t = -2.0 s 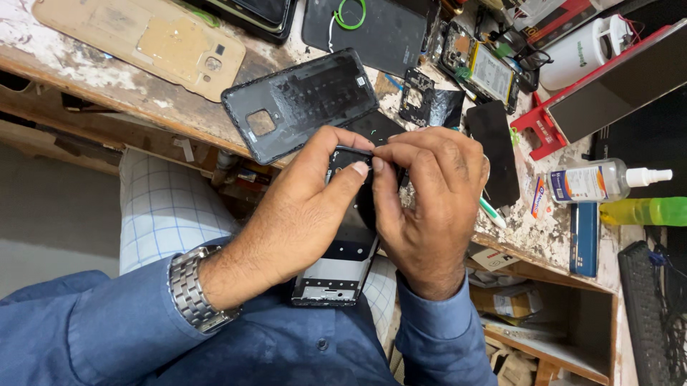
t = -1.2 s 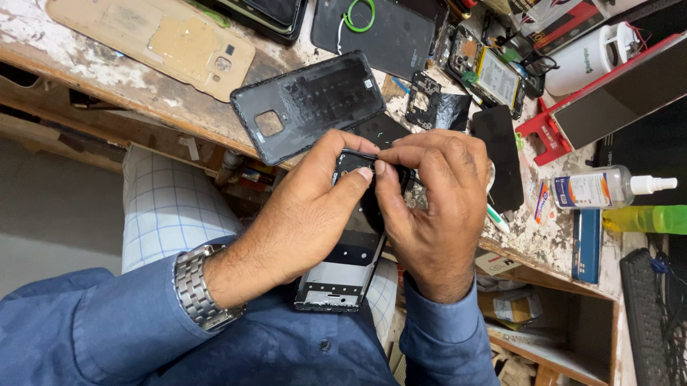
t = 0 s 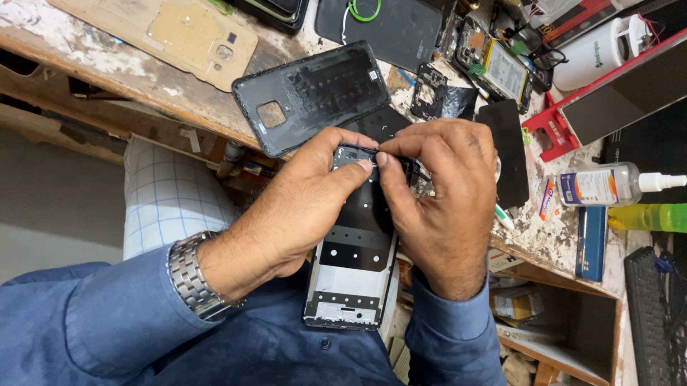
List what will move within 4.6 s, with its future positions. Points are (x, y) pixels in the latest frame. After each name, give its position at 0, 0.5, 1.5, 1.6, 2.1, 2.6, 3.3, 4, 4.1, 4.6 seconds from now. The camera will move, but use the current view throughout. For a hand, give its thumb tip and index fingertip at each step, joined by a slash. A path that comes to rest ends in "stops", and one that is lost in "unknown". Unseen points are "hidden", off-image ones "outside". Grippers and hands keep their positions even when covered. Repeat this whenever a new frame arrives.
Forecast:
black and silver phone mid-frame: (355, 236) (356, 234) (354, 225) (354, 225) (353, 224) (354, 220) (352, 215) (351, 211) (349, 212) (346, 220)
left hand: (367, 162)/(379, 151) (369, 161)/(377, 152) (363, 158)/(370, 128) (364, 159)/(368, 124) (365, 158)/(374, 147) (371, 149)/(380, 147) (369, 141)/(372, 143) (351, 141)/(363, 110) (351, 145)/(359, 119) (359, 152)/(359, 134)
right hand: (385, 156)/(390, 149) (385, 153)/(393, 151) (423, 165)/(420, 139) (418, 163)/(422, 143) (415, 165)/(453, 156) (385, 165)/(424, 178) (366, 174)/(385, 160) (380, 163)/(391, 159) (381, 165)/(391, 161) (389, 155)/(397, 150)

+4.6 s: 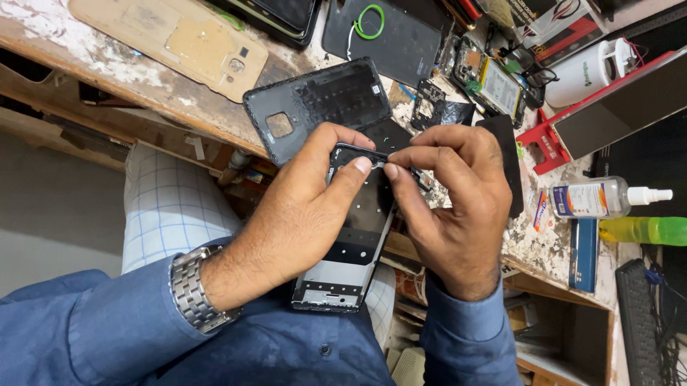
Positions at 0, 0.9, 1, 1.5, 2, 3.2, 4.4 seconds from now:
right hand: (394, 168)/(401, 163) (385, 168)/(394, 157) (385, 168)/(393, 157) (383, 174)/(394, 158) (404, 173)/(416, 157) (383, 163)/(413, 154) (389, 166)/(410, 169)

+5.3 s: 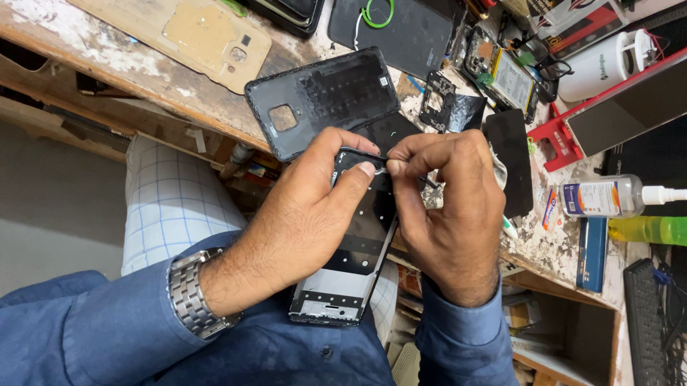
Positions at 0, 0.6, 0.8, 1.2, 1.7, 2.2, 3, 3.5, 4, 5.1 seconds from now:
left hand: (366, 171)/(367, 154) (366, 171)/(367, 153) (367, 169)/(368, 151) (368, 169)/(368, 151) (366, 168)/(367, 154) (366, 169)/(368, 152) (371, 157)/(371, 146) (366, 152)/(367, 142) (362, 159)/(359, 127) (357, 158)/(356, 150)
right hand: (398, 162)/(420, 164) (396, 158)/(420, 172) (395, 159)/(422, 171) (396, 160)/(429, 169) (394, 158)/(424, 164) (391, 159)/(419, 166) (399, 162)/(429, 175) (390, 169)/(407, 162) (394, 165)/(402, 160) (382, 167)/(392, 155)

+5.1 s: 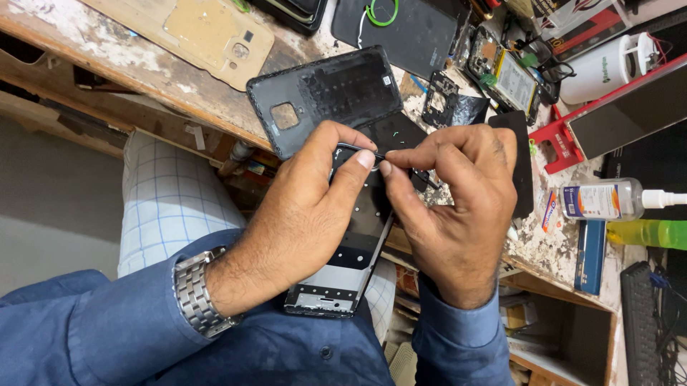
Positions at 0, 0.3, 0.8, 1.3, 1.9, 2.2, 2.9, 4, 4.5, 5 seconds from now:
black and silver phone mid-frame: (348, 232) (346, 232) (348, 232) (346, 230) (346, 230) (347, 232) (352, 221) (378, 189) (350, 150) (290, 137)
left hand: (365, 158)/(363, 151) (362, 155)/(362, 147) (367, 158)/(365, 152) (361, 155)/(359, 149) (358, 156)/(358, 148) (366, 165)/(362, 146) (364, 165)/(359, 109) (308, 98)/(430, 137) (266, 38)/(394, 65) outside/(307, 3)
right hand: (390, 168)/(400, 156) (395, 174)/(411, 140) (390, 164)/(392, 149) (383, 162)/(405, 141) (383, 162)/(394, 135) (384, 158)/(391, 136) (407, 212)/(431, 172) (462, 193)/(398, 173) (494, 204)/(503, 187) (461, 162)/(493, 115)

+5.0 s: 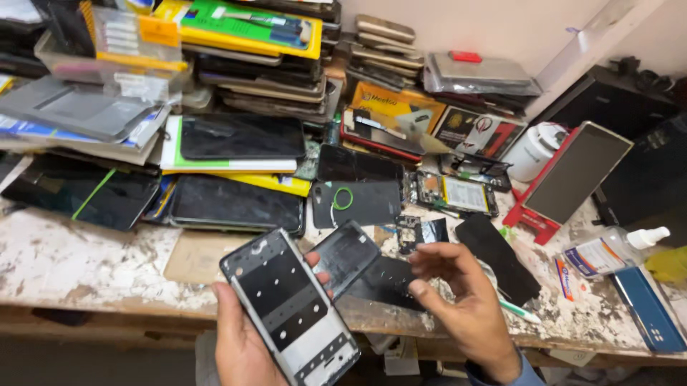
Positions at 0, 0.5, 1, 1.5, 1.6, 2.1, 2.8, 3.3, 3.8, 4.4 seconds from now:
black and silver phone mid-frame: (290, 311) (296, 284) (330, 284) (334, 286) (335, 284) (338, 322) (340, 293) stops
replacement phone screen with green backing: (247, 24) (247, 24) (247, 24) (247, 24) (247, 24) (247, 24) (247, 24) (264, 4) (281, 5) (280, 6)
left hand: (206, 278)/(279, 240) (243, 278)/(299, 242) (213, 281)/(269, 237) (185, 277)/(229, 223) (186, 280)/(230, 225) (270, 175)/(265, 145) (239, 37)/(258, 16) (244, 38)/(258, 17) (255, 34)/(267, 20) (279, 38)/(289, 30)
right hand: (412, 285)/(419, 246) (325, 369)/(347, 263) (369, 348)/(388, 260) (365, 345)/(379, 273) (365, 345)/(378, 274) (371, 363)/(402, 284) (420, 321)/(436, 289) (418, 325)/(433, 287) (413, 329)/(423, 289) (411, 340)/(420, 298)

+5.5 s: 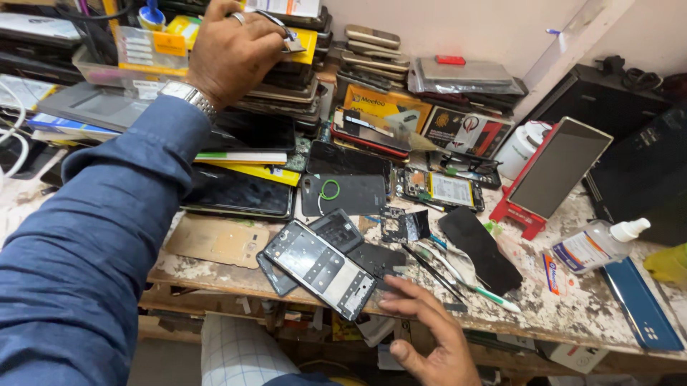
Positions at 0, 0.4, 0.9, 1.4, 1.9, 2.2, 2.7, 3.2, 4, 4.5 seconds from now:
replacement phone screen with green backing: (253, 24) (309, 91) (361, 261) (324, 294) (333, 316) (329, 328) (327, 329) (329, 328) (309, 300) (320, 291)
small blue and red sticker tab: hidden hidden (354, 204) (314, 239) (336, 266) (337, 275) (341, 278) (352, 280) hidden hidden
left hand: (281, 55)/(269, 53) (311, 120)/(307, 131) (342, 328)/(353, 328) (274, 255)/(351, 238) (294, 272)/(362, 273) (312, 276)/(368, 305) (317, 277)/(370, 303) (314, 271)/(369, 297) (270, 249)/(342, 253) (284, 253)/(354, 259)
right hand: (390, 344)/(387, 307) (412, 295)/(402, 271) (398, 301)/(379, 287) (369, 330)/(356, 303) (355, 283)/(355, 269) (354, 290)/(340, 270) (352, 293)/(342, 274) (355, 292)/(353, 281) (503, 232)/(497, 224) (420, 270)/(424, 249)

